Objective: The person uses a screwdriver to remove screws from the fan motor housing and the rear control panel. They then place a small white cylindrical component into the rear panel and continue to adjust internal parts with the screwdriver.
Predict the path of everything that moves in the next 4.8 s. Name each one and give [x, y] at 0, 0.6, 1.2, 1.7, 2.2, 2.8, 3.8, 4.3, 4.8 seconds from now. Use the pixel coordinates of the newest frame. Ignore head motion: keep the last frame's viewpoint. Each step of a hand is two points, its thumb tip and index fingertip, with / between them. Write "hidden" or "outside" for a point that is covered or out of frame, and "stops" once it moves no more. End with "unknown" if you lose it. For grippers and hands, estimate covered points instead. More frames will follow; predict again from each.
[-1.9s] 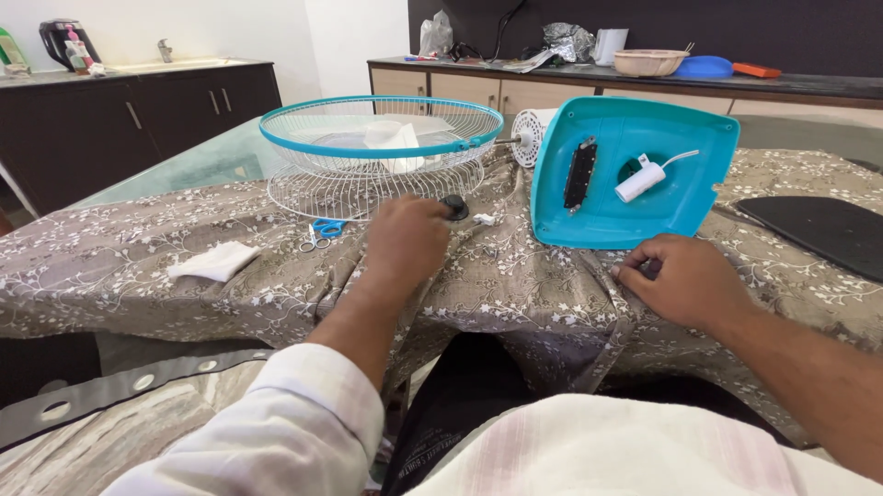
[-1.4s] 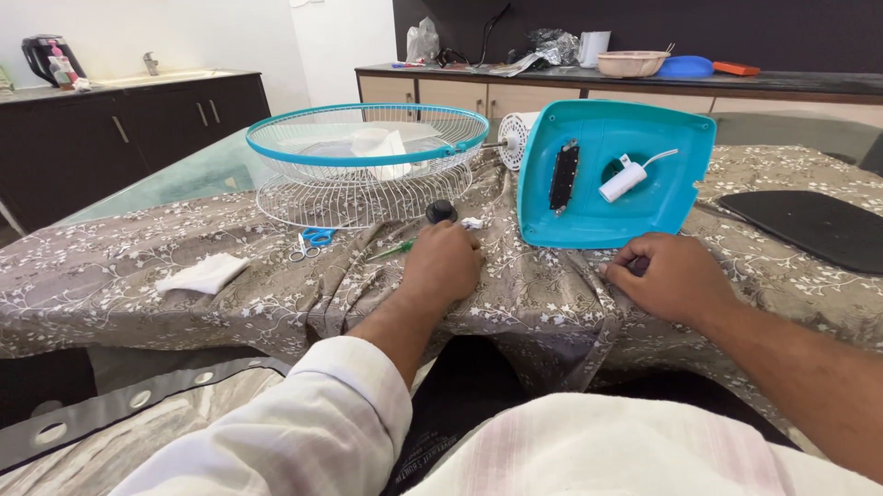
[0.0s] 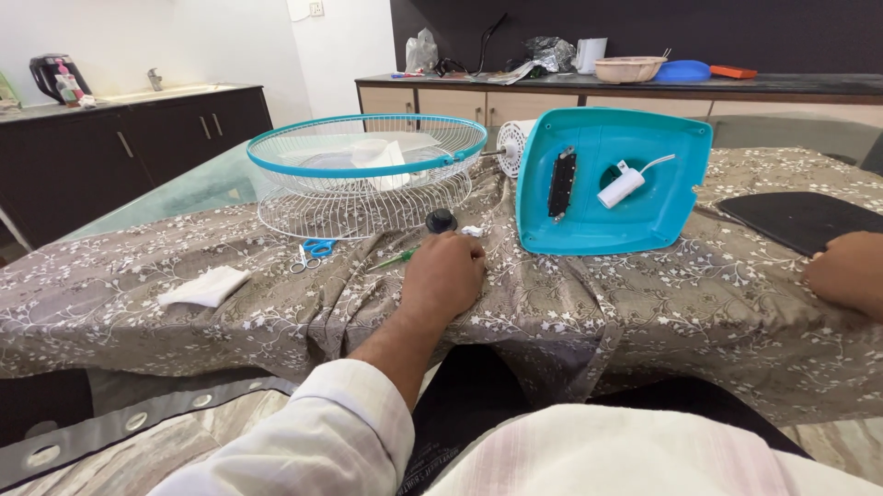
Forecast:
black cover plate: [800, 220] [800, 220] [801, 172] [803, 35] [618, 166] [624, 184] [620, 189] [628, 186] [627, 193]
teal fan base with motor: [611, 182] [611, 182] [611, 182] [611, 182] [611, 182] [547, 128] [531, 141] stops
left hand: [481, 262]/[477, 258] [503, 264]/[491, 230] [529, 238]/[479, 195] [502, 204]/[488, 210] [543, 223]/[504, 183] [536, 245]/[514, 210] [535, 220]/[504, 209] [544, 196]/[496, 153] [542, 208]/[504, 158]
right hand: [809, 264]/[810, 260] [795, 250]/[817, 286] unknown

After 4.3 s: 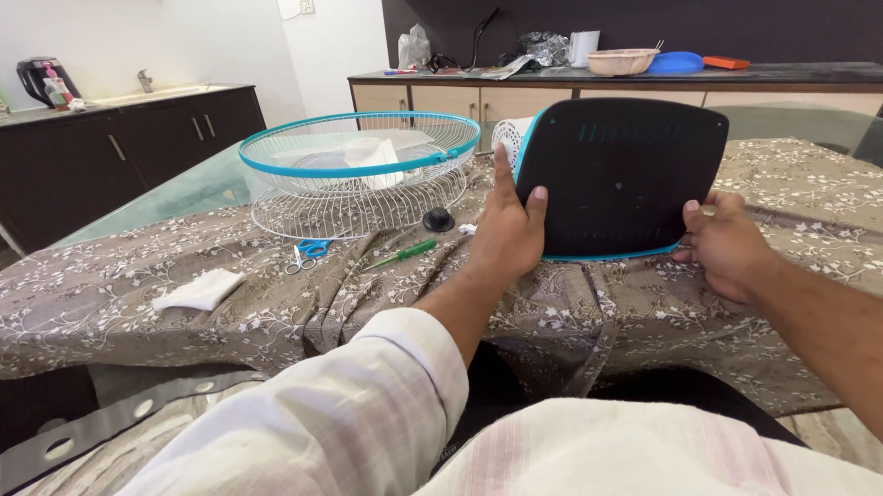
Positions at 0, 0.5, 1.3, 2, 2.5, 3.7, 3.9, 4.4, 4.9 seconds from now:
black cover plate: [620, 179] [617, 186] [611, 180] [609, 181] [616, 182] [606, 175] [605, 177] [673, 177] [824, 210]
teal fan base with motor: [527, 138] [529, 132] [516, 139] [517, 135] [521, 136] [518, 128] [516, 130] [559, 127] [559, 127]
left hand: [539, 191]/[491, 147] [538, 202]/[499, 152] [534, 195]/[500, 180] [541, 210]/[504, 184] [557, 190]/[500, 130] [554, 187]/[514, 164] [554, 187]/[512, 164] [604, 189]/[530, 134] [540, 221]/[483, 174]
right hand: [689, 202]/[689, 201] [678, 207]/[666, 205] [671, 209]/[669, 209] [671, 202]/[661, 210] [672, 165]/[664, 150] [657, 162]/[657, 148] [656, 161]/[656, 150] [750, 136]/[754, 141] [793, 180]/[806, 187]

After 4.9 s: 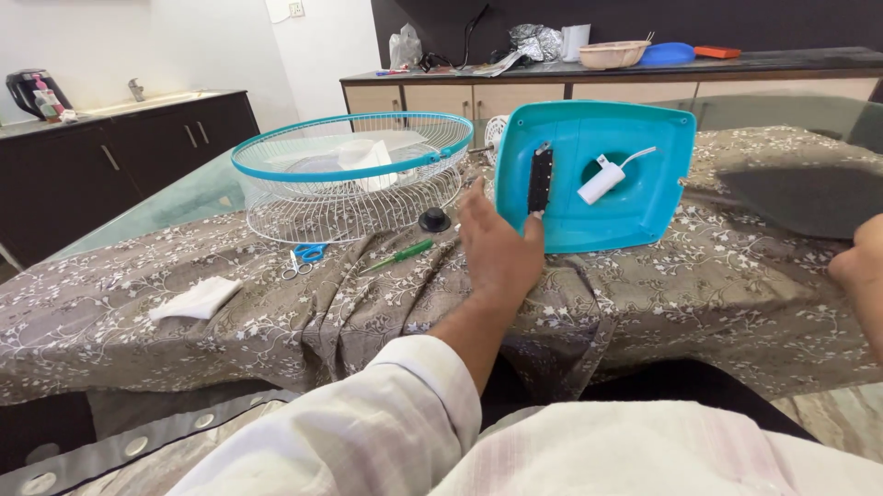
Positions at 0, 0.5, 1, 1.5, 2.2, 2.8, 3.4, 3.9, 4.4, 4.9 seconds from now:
green-handled screwdriver: [399, 256] [399, 256] [399, 256] [399, 256] [440, 184] [649, 211] [644, 193] [638, 189] [630, 177] [622, 165]
black cover plate: [811, 200] [823, 225] stops
left hand: [534, 219]/[474, 174] [510, 233]/[478, 186] [516, 236]/[483, 191] [486, 210]/[460, 180] [444, 185]/[446, 177] [618, 211]/[644, 194] [609, 209]/[600, 144] [609, 207]/[599, 150] stops
right hand: [783, 171]/[796, 177] [720, 177]/[734, 181] [596, 181]/[615, 184] [571, 215]/[588, 226] [587, 214]/[590, 240] [660, 175]/[634, 206] [650, 184]/[627, 195] [649, 180]/[618, 193] [636, 176]/[625, 190] [626, 172]/[641, 182]

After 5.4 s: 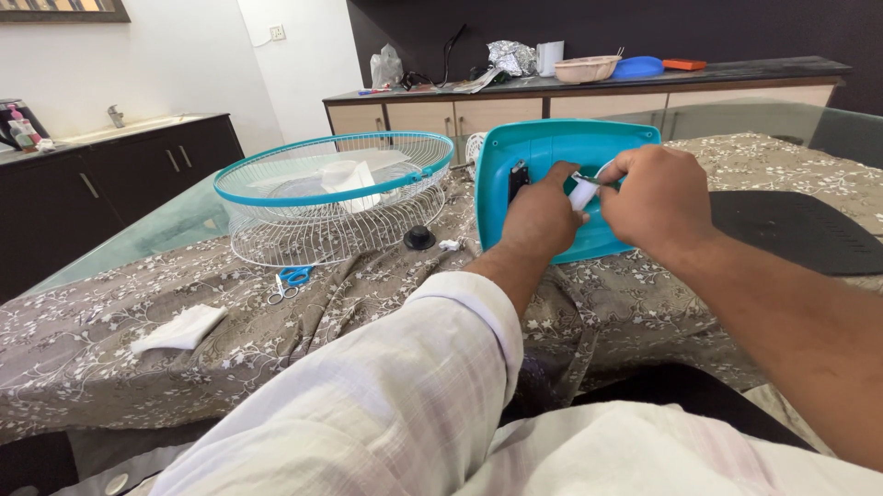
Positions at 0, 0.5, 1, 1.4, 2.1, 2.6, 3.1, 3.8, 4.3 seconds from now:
green-handled screwdriver: [596, 182] [593, 178] [595, 183] [595, 182] [640, 244] [625, 255] [607, 280] stops
left hand: [587, 219]/[573, 167] [586, 219]/[572, 167] [588, 219]/[573, 169] [589, 219]/[572, 167] [583, 194]/[572, 162] [583, 222]/[567, 163] [576, 264]/[554, 194] [583, 275]/[564, 202] [584, 279]/[563, 201]
right hand: [602, 192]/[606, 185] [602, 179]/[615, 190] [600, 192]/[611, 187] [602, 192]/[607, 187] [635, 241]/[641, 231] [611, 260]/[618, 247] [574, 178]/[589, 184] [569, 185]/[581, 174] [571, 178]/[577, 180]

